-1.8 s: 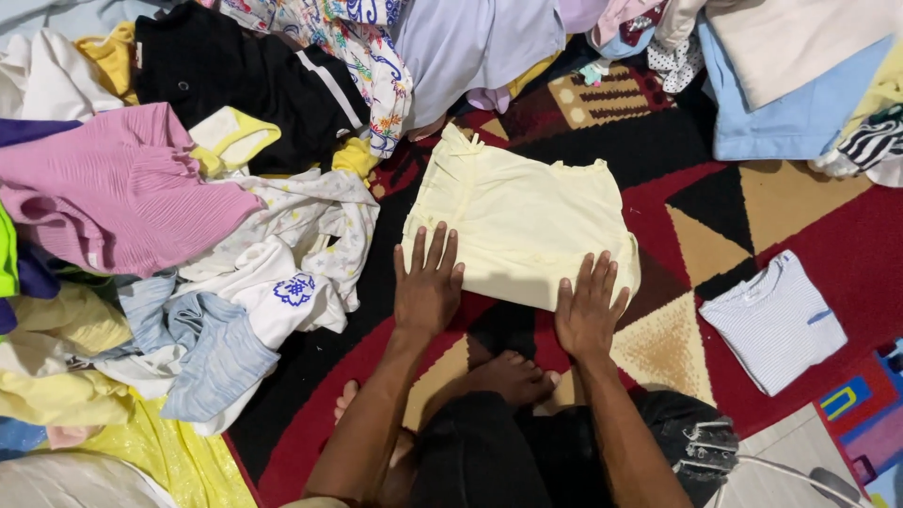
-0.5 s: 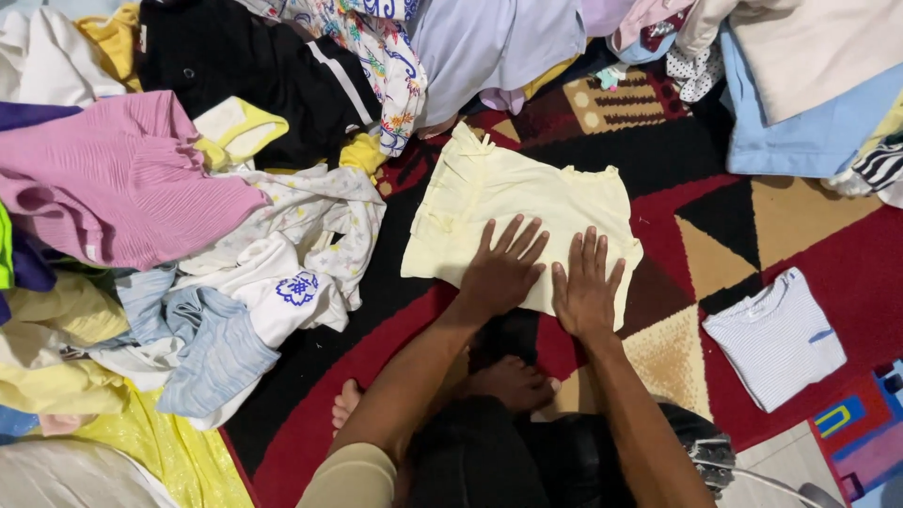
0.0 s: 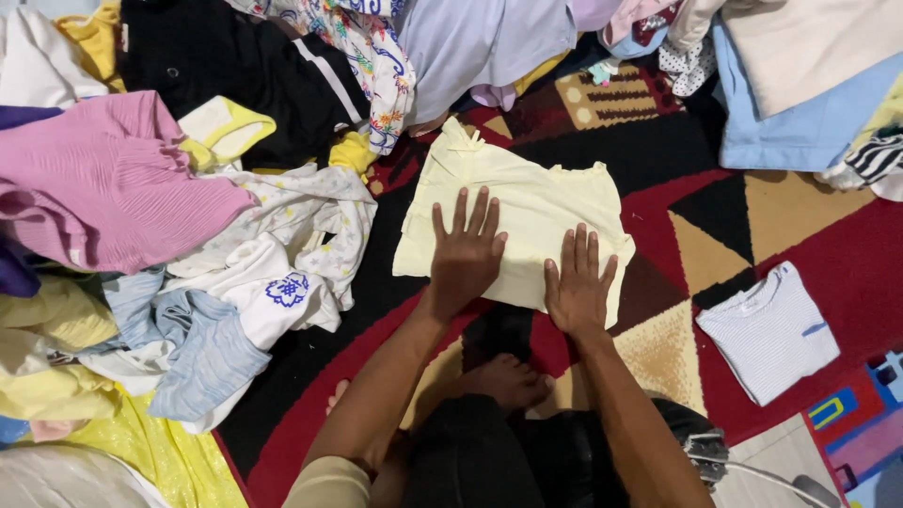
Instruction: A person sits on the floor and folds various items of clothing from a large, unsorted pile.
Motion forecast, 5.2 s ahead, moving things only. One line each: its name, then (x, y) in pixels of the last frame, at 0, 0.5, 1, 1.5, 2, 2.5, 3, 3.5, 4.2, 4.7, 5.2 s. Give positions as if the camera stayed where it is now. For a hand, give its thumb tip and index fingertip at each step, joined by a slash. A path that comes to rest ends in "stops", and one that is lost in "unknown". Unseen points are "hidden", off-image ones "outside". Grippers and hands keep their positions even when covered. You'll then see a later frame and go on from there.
left hand: (509, 234)/(501, 200) (471, 232)/(464, 198) (470, 239)/(459, 201) (454, 271)/(452, 235) (496, 301)/(498, 267) (425, 260)/(422, 232) (443, 290)/(449, 308) (446, 267)/(469, 273) (382, 269)/(394, 286) (409, 266)/(405, 274) (414, 270)/(388, 263)
right hand: (548, 258)/(569, 231) (546, 261)/(567, 235) (547, 259)/(567, 234) (549, 261)/(569, 235) (551, 260)/(567, 236) (559, 264)/(567, 240) (592, 322)/(585, 331) (563, 301)/(544, 299) (622, 343)/(616, 347) (599, 329)/(601, 336) (593, 326)/(601, 334)

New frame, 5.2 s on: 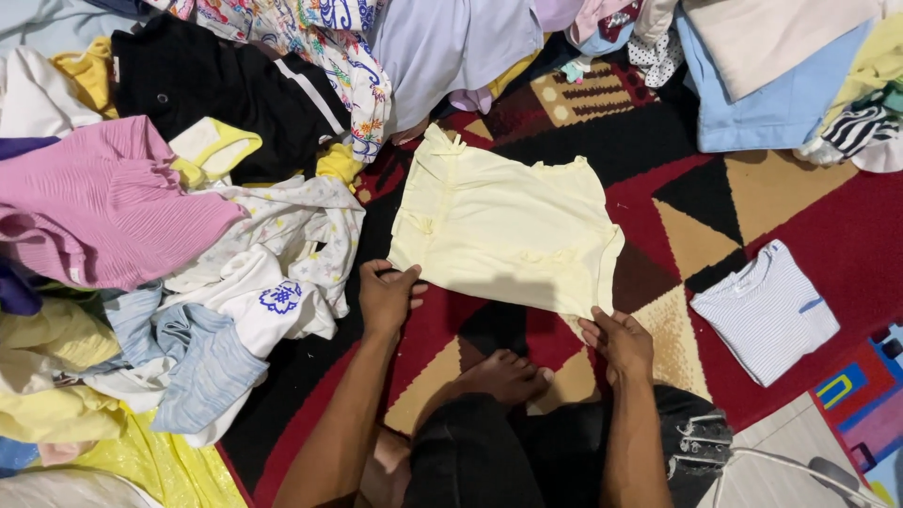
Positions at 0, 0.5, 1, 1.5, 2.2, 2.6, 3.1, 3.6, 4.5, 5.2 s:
pale yellow top: (505, 227) (502, 265) (508, 258) (507, 259) (500, 278) stops
left hand: (415, 270)/(390, 267) (406, 308)/(375, 298) (447, 185)/(451, 141) (438, 194)/(441, 187) (421, 266)/(426, 259) (431, 227)/(427, 219) (463, 225)/(463, 204) (497, 244)/(490, 214) (444, 233)/(429, 206) (441, 234)/(425, 207)
right hand: (596, 308)/(605, 315) (594, 341)/(613, 344) (591, 206)/(609, 185) (608, 206)/(608, 201) (589, 292)/(581, 284) (595, 254)/(600, 247) (589, 245)/(597, 226) (533, 239)/(547, 214) (524, 248)/(541, 224) (562, 261)/(584, 234)

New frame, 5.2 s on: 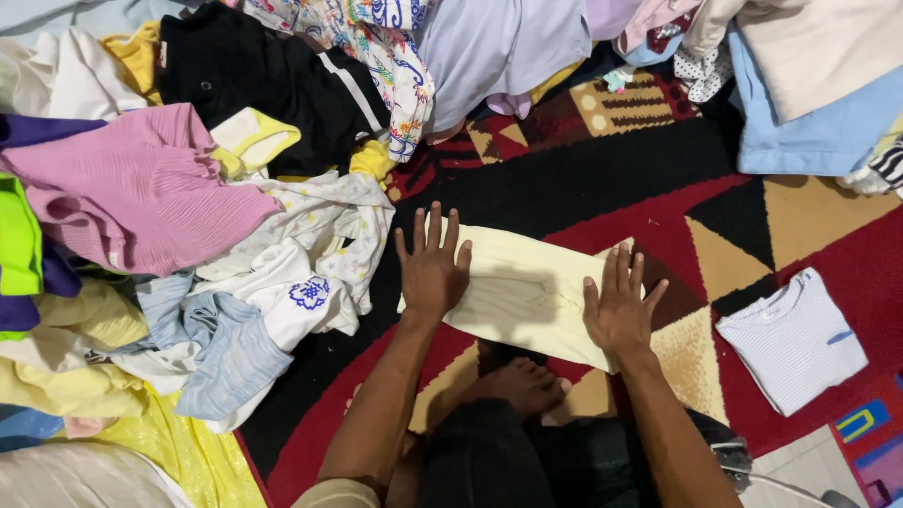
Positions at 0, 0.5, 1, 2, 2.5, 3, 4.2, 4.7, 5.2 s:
pale yellow top: (522, 294) (523, 288) (524, 290) (525, 294) (529, 296) (525, 296) (487, 285) (473, 285) (471, 283)
left hand: (470, 244)/(455, 214) (455, 242)/(443, 210) (469, 249)/(462, 214) (454, 252)/(448, 221) (520, 277)/(524, 250) (572, 326)/(581, 305) (482, 265)/(482, 260) (444, 256)/(427, 256) (440, 255)/(420, 236)
right hand: (589, 280)/(613, 254) (559, 294)/(578, 266) (556, 293)/(576, 265) (611, 289)/(630, 267) (617, 327)/(636, 336) (618, 328)/(620, 332) (576, 335)/(567, 326) (543, 344)/(546, 338) (540, 342)/(541, 336)

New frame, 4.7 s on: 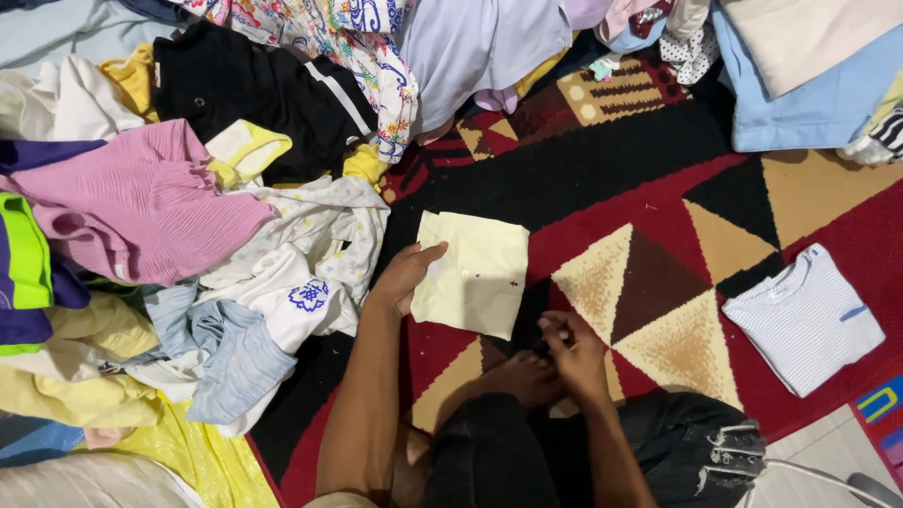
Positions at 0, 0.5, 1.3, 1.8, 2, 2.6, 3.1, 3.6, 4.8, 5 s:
left hand: (439, 245)/(424, 248) (434, 244)/(414, 227) (425, 249)/(413, 228) (429, 243)/(425, 212) (416, 246)/(408, 217) (465, 256)/(463, 243) (462, 258)/(461, 235) (459, 258)/(458, 235) (466, 261)/(461, 231) (467, 261)/(461, 233)
right hand: (542, 325)/(545, 320) (540, 324)/(541, 319) (542, 322)/(542, 319) (541, 322)/(541, 318) (540, 321)/(540, 319) (538, 320)/(541, 315) (522, 232)/(523, 225) (526, 222)/(533, 229) (512, 258)/(533, 229) (495, 263)/(515, 228)

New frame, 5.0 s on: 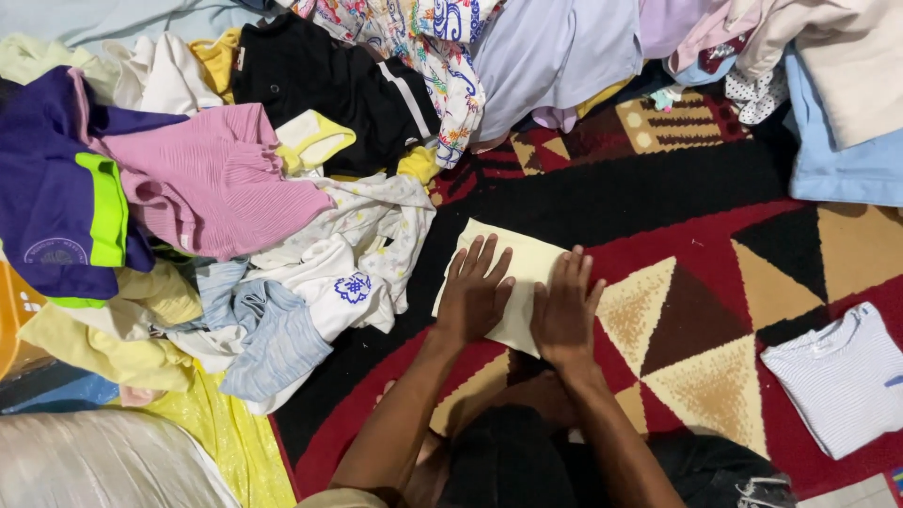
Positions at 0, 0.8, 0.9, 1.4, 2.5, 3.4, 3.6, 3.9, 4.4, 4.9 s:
left hand: (514, 279)/(511, 251) (503, 269)/(483, 235) (514, 275)/(497, 240) (530, 270)/(526, 238) (507, 250)/(491, 227) (503, 280)/(508, 320) (505, 285)/(506, 324) (507, 313)/(499, 349) (523, 310)/(523, 340) (455, 270)/(451, 276)
right hand: (540, 285)/(565, 254) (513, 276)/(528, 243) (514, 277)/(527, 244) (514, 284)/(528, 245) (557, 286)/(574, 259) (541, 310)/(522, 322) (548, 308)/(524, 314) (551, 308)/(527, 315) (550, 309)/(528, 315) (582, 328)/(572, 328)

